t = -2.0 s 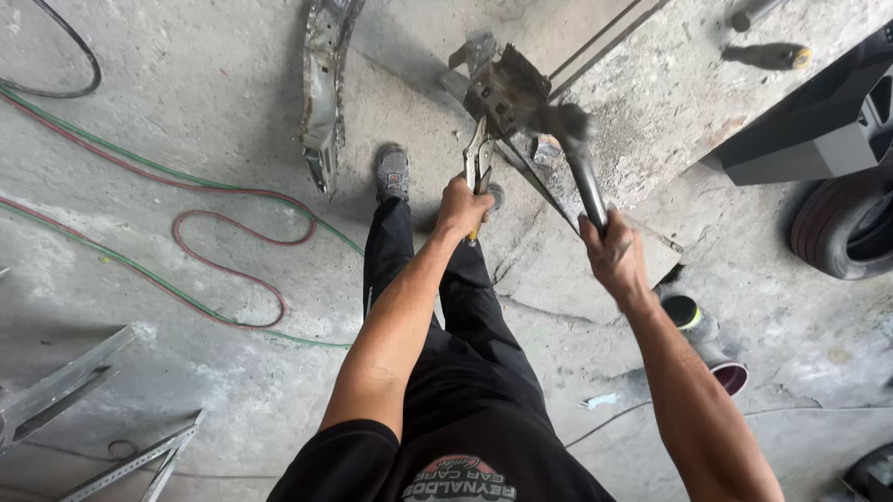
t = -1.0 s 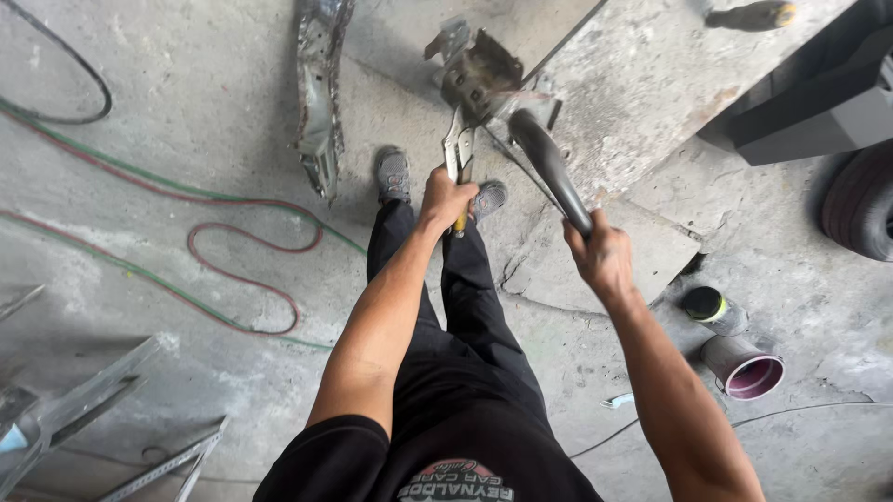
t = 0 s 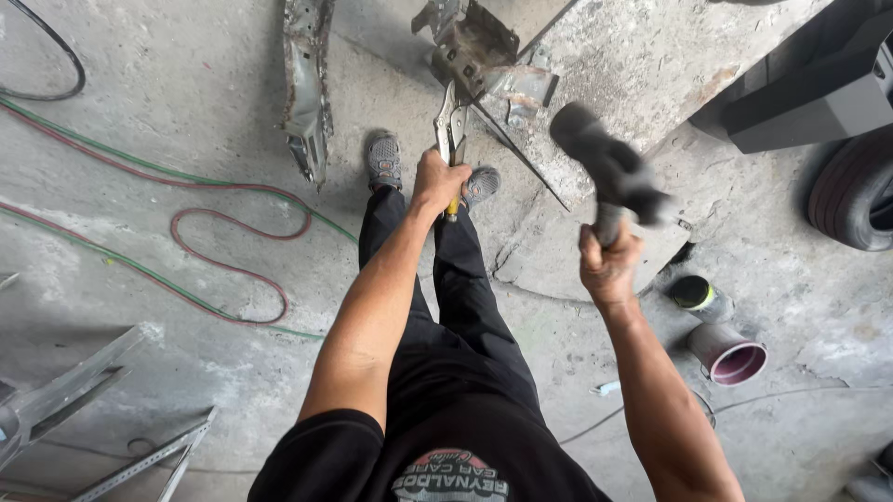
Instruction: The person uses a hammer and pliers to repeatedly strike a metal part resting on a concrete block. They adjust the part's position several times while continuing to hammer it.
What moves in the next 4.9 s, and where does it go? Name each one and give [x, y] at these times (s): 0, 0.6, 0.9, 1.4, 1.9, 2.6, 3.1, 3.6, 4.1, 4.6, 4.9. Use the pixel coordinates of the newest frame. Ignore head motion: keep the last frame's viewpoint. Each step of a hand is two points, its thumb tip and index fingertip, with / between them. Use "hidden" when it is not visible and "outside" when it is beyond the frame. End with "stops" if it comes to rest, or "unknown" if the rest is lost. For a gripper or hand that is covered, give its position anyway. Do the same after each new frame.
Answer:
ball-peen hammer: [610, 195] [575, 164] [587, 180] [577, 207] [558, 212] [551, 225] [552, 221] [563, 234] [668, 281] [532, 219] [545, 193]
locking pliers with yellow handle: [449, 142] [450, 143] [452, 141] [447, 142] [413, 112] [472, 155] [444, 164] [444, 171] [472, 190] [475, 190] [486, 194]
rusty sheet-metal bracket: [480, 56] [478, 49] [478, 52] [476, 56] [452, 25] [548, 119] [515, 125] [507, 119] [545, 154] [569, 158] [576, 156]
left hand: [470, 168]/[466, 166] [472, 162]/[466, 160] [475, 163]/[469, 160] [468, 165]/[463, 168] [416, 156]/[409, 130] [439, 172]/[447, 150] [423, 189]/[420, 164] [431, 199]/[428, 176] [450, 214]/[451, 194] [461, 215]/[462, 191] [467, 222]/[467, 201]
right hand: [582, 225]/[593, 234] [568, 209]/[574, 229] [574, 237]/[583, 255] [563, 239]/[571, 263] [530, 254]/[536, 261] [538, 275]/[527, 271] [534, 257]/[524, 255] [542, 276]/[542, 280] [618, 341]/[618, 344] [508, 275]/[513, 296] [518, 227]/[521, 246]

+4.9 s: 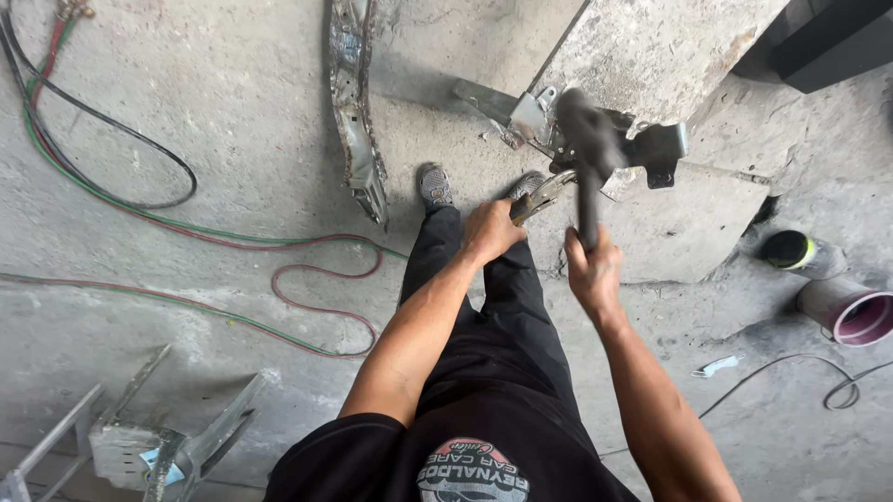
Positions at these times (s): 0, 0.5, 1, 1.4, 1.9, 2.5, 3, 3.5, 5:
ball-peen hammer: [589, 188] [588, 177] [577, 170] [582, 185] [561, 179] [593, 289] [582, 262] [600, 236] [587, 203]
locking pliers with yellow handle: [533, 201] [540, 200] [534, 203] [537, 202] [524, 199] [491, 189] [468, 181] [460, 176] [485, 177]
rusty sheet-metal bracket: [614, 145] [616, 145] [607, 143] [611, 144] [591, 142] [539, 131] [516, 116] [508, 108] [559, 114]
left hand: [520, 230]/[517, 211] [523, 230]/[522, 208] [522, 232]/[520, 210] [523, 226]/[520, 207] [514, 224]/[512, 204] [482, 217]/[473, 199] [471, 208]/[463, 194] [465, 202]/[458, 184] outside
right hand: [569, 225]/[577, 243] [574, 210]/[578, 229] [567, 211]/[574, 239] [575, 222]/[579, 242] [558, 220]/[569, 247] [577, 314]/[565, 336] [571, 293]/[560, 312] [591, 272]/[587, 295] [575, 233]/[577, 252]

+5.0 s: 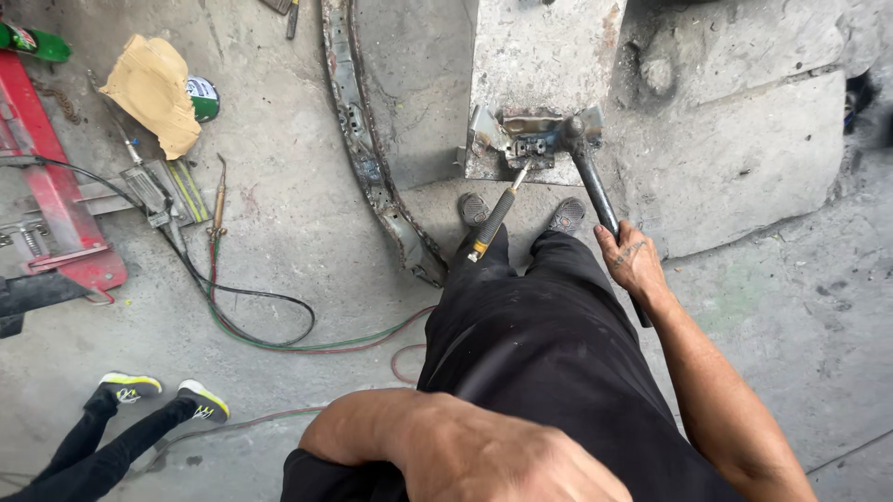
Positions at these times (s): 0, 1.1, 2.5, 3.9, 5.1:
ball-peen hammer: [597, 195] [596, 211] [598, 194] [538, 141] [576, 124]
locking pliers with yellow handle: [497, 216] [497, 198] [471, 257] [485, 252] [483, 242]
rusty sheet-metal bracket: [532, 138] [515, 140] [456, 198] [463, 191] [469, 177]
left hand: outside [504, 216]/[488, 186] [474, 266]/[478, 267] [501, 262]/[494, 258] [499, 264]/[483, 259]
right hand: [597, 226]/[614, 241] [598, 241]/[600, 263] [604, 231]/[618, 246] [567, 152]/[584, 140] [617, 166]/[647, 153]

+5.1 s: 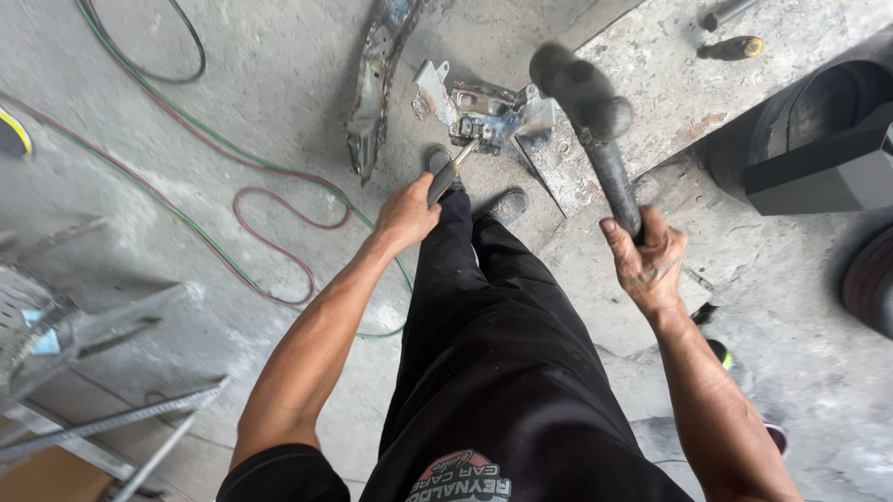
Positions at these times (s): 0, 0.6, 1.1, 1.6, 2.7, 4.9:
ball-peen hammer: [608, 165] [574, 301] [538, 268] [531, 276] [432, 230] [437, 198]
locking pliers with yellow handle: [445, 176] [505, 156] [489, 152] [478, 131] [644, 114] [624, 139]
rusty sheet-metal bracket: [483, 114] [567, 141] [556, 138] [549, 137] [578, 164] [557, 175]
left hand: [440, 206]/[431, 189] [489, 167]/[495, 140] [476, 165]/[494, 135] [445, 135]/[465, 118] [688, 78]/[682, 84] [662, 123]/[664, 115]
right hand: [602, 223]/[623, 235] [542, 326]/[527, 344] [504, 293]/[486, 312] [505, 306]/[492, 319] [400, 242]/[394, 251] [411, 224]/[410, 244]

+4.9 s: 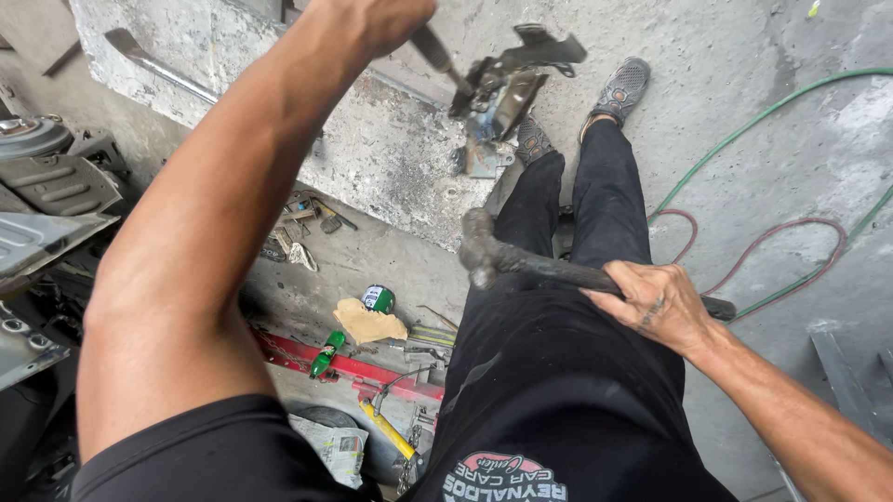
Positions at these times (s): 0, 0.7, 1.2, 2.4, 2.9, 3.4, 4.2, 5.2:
ball-peen hammer: [558, 269] [593, 247] [570, 240] [587, 195] [647, 168] [668, 145] [754, 155] [639, 155]
locking pliers with yellow handle: [431, 49] [402, 184] [403, 173] [390, 129] [405, 100] [418, 102] [461, 252] [570, 215]
rusty sheet-metal bracket: [505, 95] [461, 116] [464, 112] [468, 93] [488, 86] [496, 88] [479, 166] [559, 140]
left hand: [393, 26]/[386, 28] [387, 208]/[374, 196] [385, 196]/[377, 187] [356, 130]/[361, 131] [369, 111]/[372, 115] [377, 112]/[381, 115] [476, 274]/[461, 262] [590, 238]/[567, 210]
right hand: [591, 294]/[617, 287] [619, 282]/[644, 281] [613, 242]/[634, 222] [614, 212]/[639, 193] [659, 199]/[685, 192] [678, 191]/[710, 194] [760, 186]/[798, 207] [661, 187]/[711, 187]

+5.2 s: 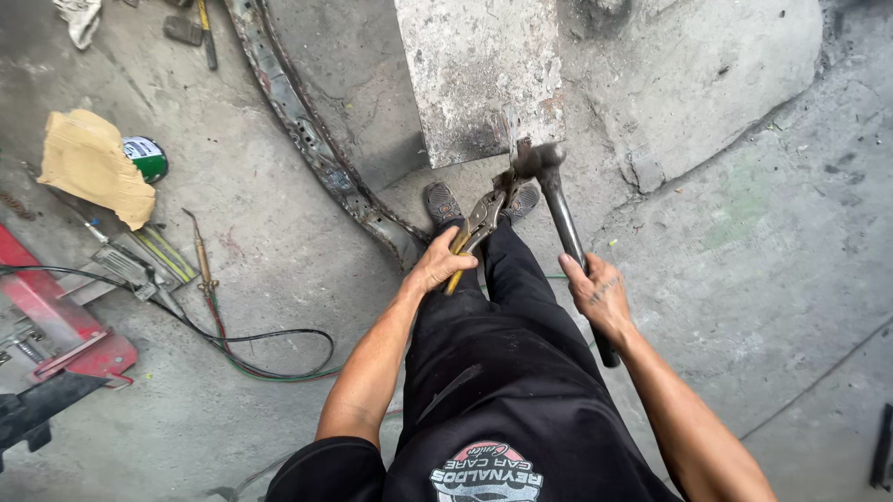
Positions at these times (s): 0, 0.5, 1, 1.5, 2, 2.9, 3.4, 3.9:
ball-peen hammer: [564, 227] [564, 219] [612, 175] [592, 117] [588, 120] [596, 120] [557, 106] [570, 139]
locking pliers with yellow handle: [472, 234] [471, 212] [489, 212] [489, 201] [486, 205] [481, 202] [478, 203] [470, 207]
rusty sheet-metal bracket: [513, 179] [517, 177] [531, 175] [530, 155] [529, 159] [520, 154] [516, 153] [507, 159]
left hand: [476, 260]/[466, 231] [466, 224]/[460, 218] [482, 218]/[483, 213] [484, 207]/[485, 201] [481, 211]/[483, 208] [476, 217]/[481, 209] [473, 217]/[475, 207] [465, 220]/[468, 212]
right hand: [564, 255]/[579, 278] [560, 251]/[574, 277] [612, 243]/[622, 251] [608, 179]/[624, 195] [603, 182]/[618, 197] [599, 194]/[609, 201] [579, 176]/[602, 186] [583, 185]/[595, 195]

